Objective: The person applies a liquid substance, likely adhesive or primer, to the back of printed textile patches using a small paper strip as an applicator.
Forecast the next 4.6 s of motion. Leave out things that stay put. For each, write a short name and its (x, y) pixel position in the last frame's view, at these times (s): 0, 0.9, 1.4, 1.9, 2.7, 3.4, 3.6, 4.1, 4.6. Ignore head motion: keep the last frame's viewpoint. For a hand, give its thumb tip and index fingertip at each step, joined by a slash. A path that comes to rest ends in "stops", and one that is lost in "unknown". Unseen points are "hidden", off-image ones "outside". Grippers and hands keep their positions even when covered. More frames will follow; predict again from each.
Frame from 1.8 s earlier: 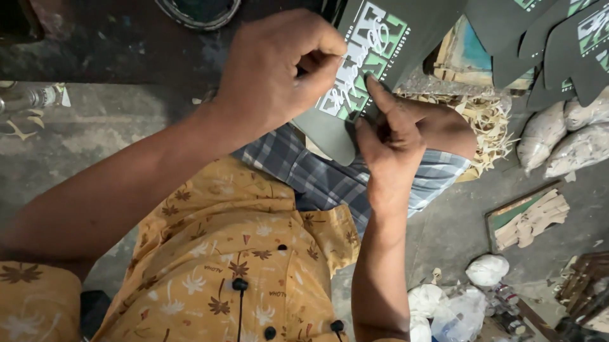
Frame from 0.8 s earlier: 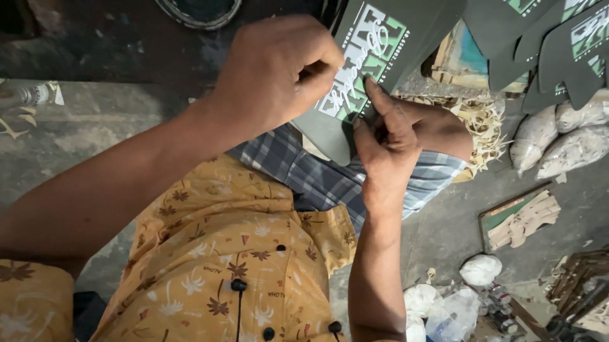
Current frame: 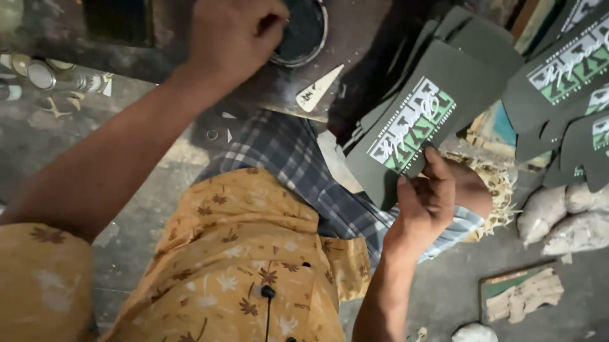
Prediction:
thin applicator strip: hidden (408, 112) (410, 112) hidden hidden (435, 115) (437, 114) (436, 115) (387, 128)
dark green printed textile patch: (417, 123) (400, 129) (407, 128) (399, 130) (395, 136) (401, 137) (405, 135) (405, 136) (405, 130)
left hand: (277, 23)/(277, 18) (400, 111)/(400, 105) (405, 108)/(401, 108) (326, 43)/(324, 45) (275, 32)/(278, 29) (433, 114)/(429, 107) (429, 113)/(430, 108) (426, 112)/(424, 111) (387, 127)/(380, 125)
right hand: (403, 180)/(430, 152) (379, 174)/(410, 138) (381, 176)/(413, 138) (379, 176)/(410, 140) (380, 179)/(407, 143) (377, 178)/(409, 141) (377, 178)/(410, 139) (377, 176)/(409, 139) (391, 173)/(436, 138)

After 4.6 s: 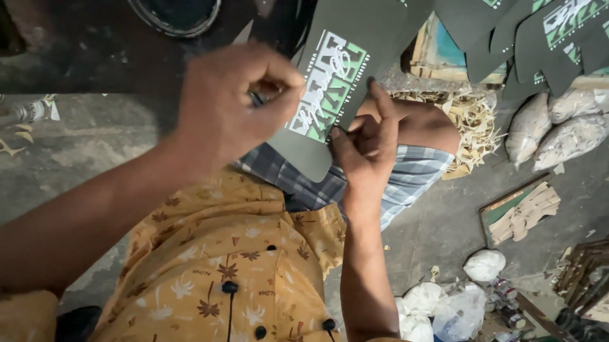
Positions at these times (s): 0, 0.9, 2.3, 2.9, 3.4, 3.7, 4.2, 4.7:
thin applicator strip: (304, 86) (242, 101) hidden (174, 13) (256, 50) (311, 75) (315, 70) (315, 71)
dark green printed textile patch: (333, 84) (316, 112) outside stops
dark green printed textile patch: outside outside (342, 66) (346, 78) (341, 72) stops
left hand: (303, 85)/(294, 85) (234, 106)/(228, 98) (266, 102)/(263, 94) (166, 15)/(160, 7) (188, 24)/(180, 22) (309, 78)/(301, 70) (310, 68)/(303, 67) (311, 70)/(304, 67)
right hand: (336, 135)/(373, 84) (365, 134)/(365, 112) (347, 115)/(379, 86) (347, 132)/(379, 88) (347, 128)/(360, 95) (339, 128)/(350, 91) stops

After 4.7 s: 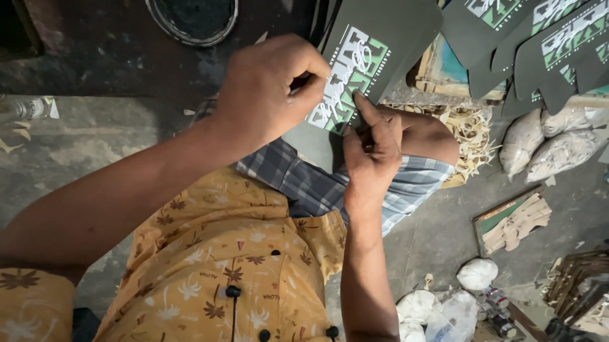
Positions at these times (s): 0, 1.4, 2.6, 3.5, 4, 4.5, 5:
thin applicator strip: (328, 79) (192, 13) (337, 70) (374, 63) (372, 64) (183, 3) (245, 51)
dark green printed textile patch: (352, 78) (348, 88) (344, 91) (348, 95) (348, 94) (339, 98) (339, 87)
left hand: (324, 78)/(318, 74) (184, 20)/(177, 15) (331, 67)/(326, 66) (360, 57)/(362, 56) (362, 60)/(358, 60) (176, 7)/(170, 3) (185, 13)/(187, 12)
right hand: (347, 133)/(360, 97) (349, 141)/(359, 109) (338, 145)/(351, 108) (341, 146)/(353, 109) (340, 145)/(352, 109) (339, 150)/(349, 114) (344, 142)/(356, 109)

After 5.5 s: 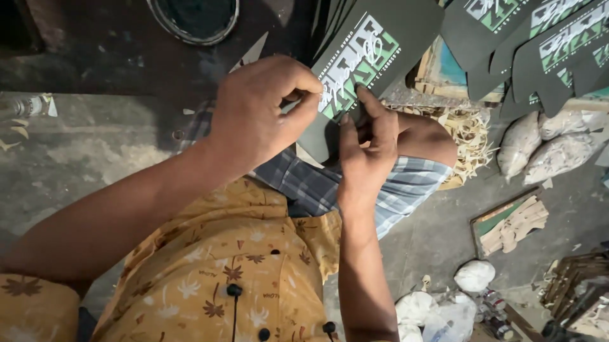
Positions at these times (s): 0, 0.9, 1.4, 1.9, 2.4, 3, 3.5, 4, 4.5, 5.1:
thin applicator strip: (322, 94) (326, 95) (325, 93) outside (190, 2) (327, 94) (328, 91) (259, 47) (198, 8) (319, 85)
dark green printed textile patch: (358, 65) (364, 63) (362, 61) (336, 69) (332, 69) (366, 65) (371, 67) (342, 63) (325, 71) (352, 65)
left hand: (318, 92)/(312, 92) (321, 91)/(314, 91) (320, 89)/(312, 89) (171, 7)/(171, 2) (186, 9)/(184, 1) (323, 87)/(317, 89) (325, 89)/(319, 91) (187, 0)/outside (189, 11)/(186, 8) (316, 81)/(305, 78)

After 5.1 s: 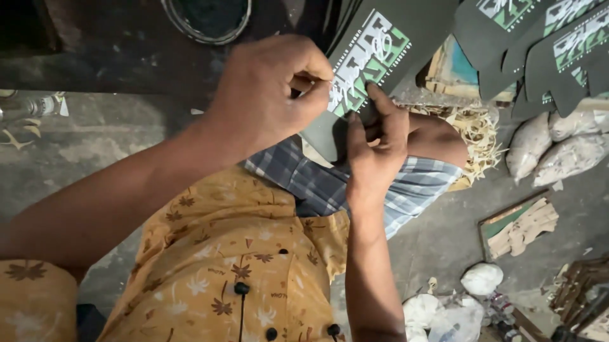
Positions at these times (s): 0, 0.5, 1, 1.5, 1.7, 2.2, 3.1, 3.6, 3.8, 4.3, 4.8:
thin applicator strip: (331, 83) (336, 78) (337, 76) (311, 79) (291, 41) outside (208, 6) (344, 86) (347, 78) stops
dark green printed textile patch: (369, 62) (383, 61) (383, 62) (405, 73) (537, 57) (523, 10) stops
dark green printed textile patch: hidden hidden hidden (332, 106) (332, 106) (362, 66) (360, 81) (371, 81) stops
left hand: (328, 79)/(317, 75) (333, 75)/(319, 79) (334, 73)/(320, 77) (316, 65)/(306, 64) (285, 45)/(281, 41) outside (202, 10)/(197, 6) (340, 83)/(337, 79) (344, 78)/(339, 73) stops
right hand: (352, 120)/(373, 89) (353, 119)/(375, 88) (352, 117)/(374, 86) (398, 129)/(425, 94) (554, 112)/(584, 90) (357, 116)/(398, 94) (371, 123)/(385, 95) (365, 124)/(381, 90) stops

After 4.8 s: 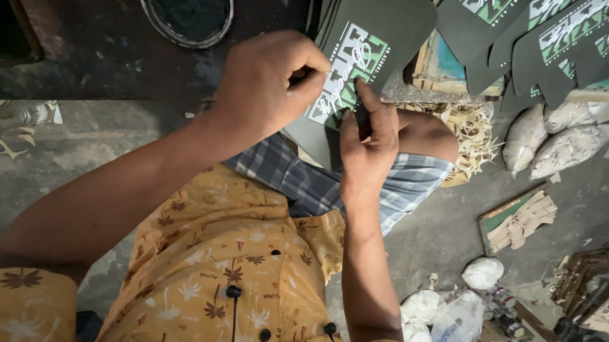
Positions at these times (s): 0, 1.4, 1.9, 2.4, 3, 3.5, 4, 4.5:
thin applicator strip: (328, 73) (185, 11) (300, 57) (332, 68) (343, 61) (363, 59) (364, 57) (361, 62)
dark green printed textile patch: (350, 73) (333, 83) (334, 91) (340, 90) (343, 90) stops
left hand: (324, 75)/(317, 70) (178, 14)/(171, 11) (292, 55)/(286, 53) (329, 65)/(321, 63) (335, 58)/(329, 57) (352, 58)/(351, 56) (352, 54)/(351, 54) (347, 57)/(347, 57)
right hand: (350, 119)/(361, 82) (349, 126)/(359, 91) (339, 138)/(350, 102) (339, 136)/(349, 100) stops

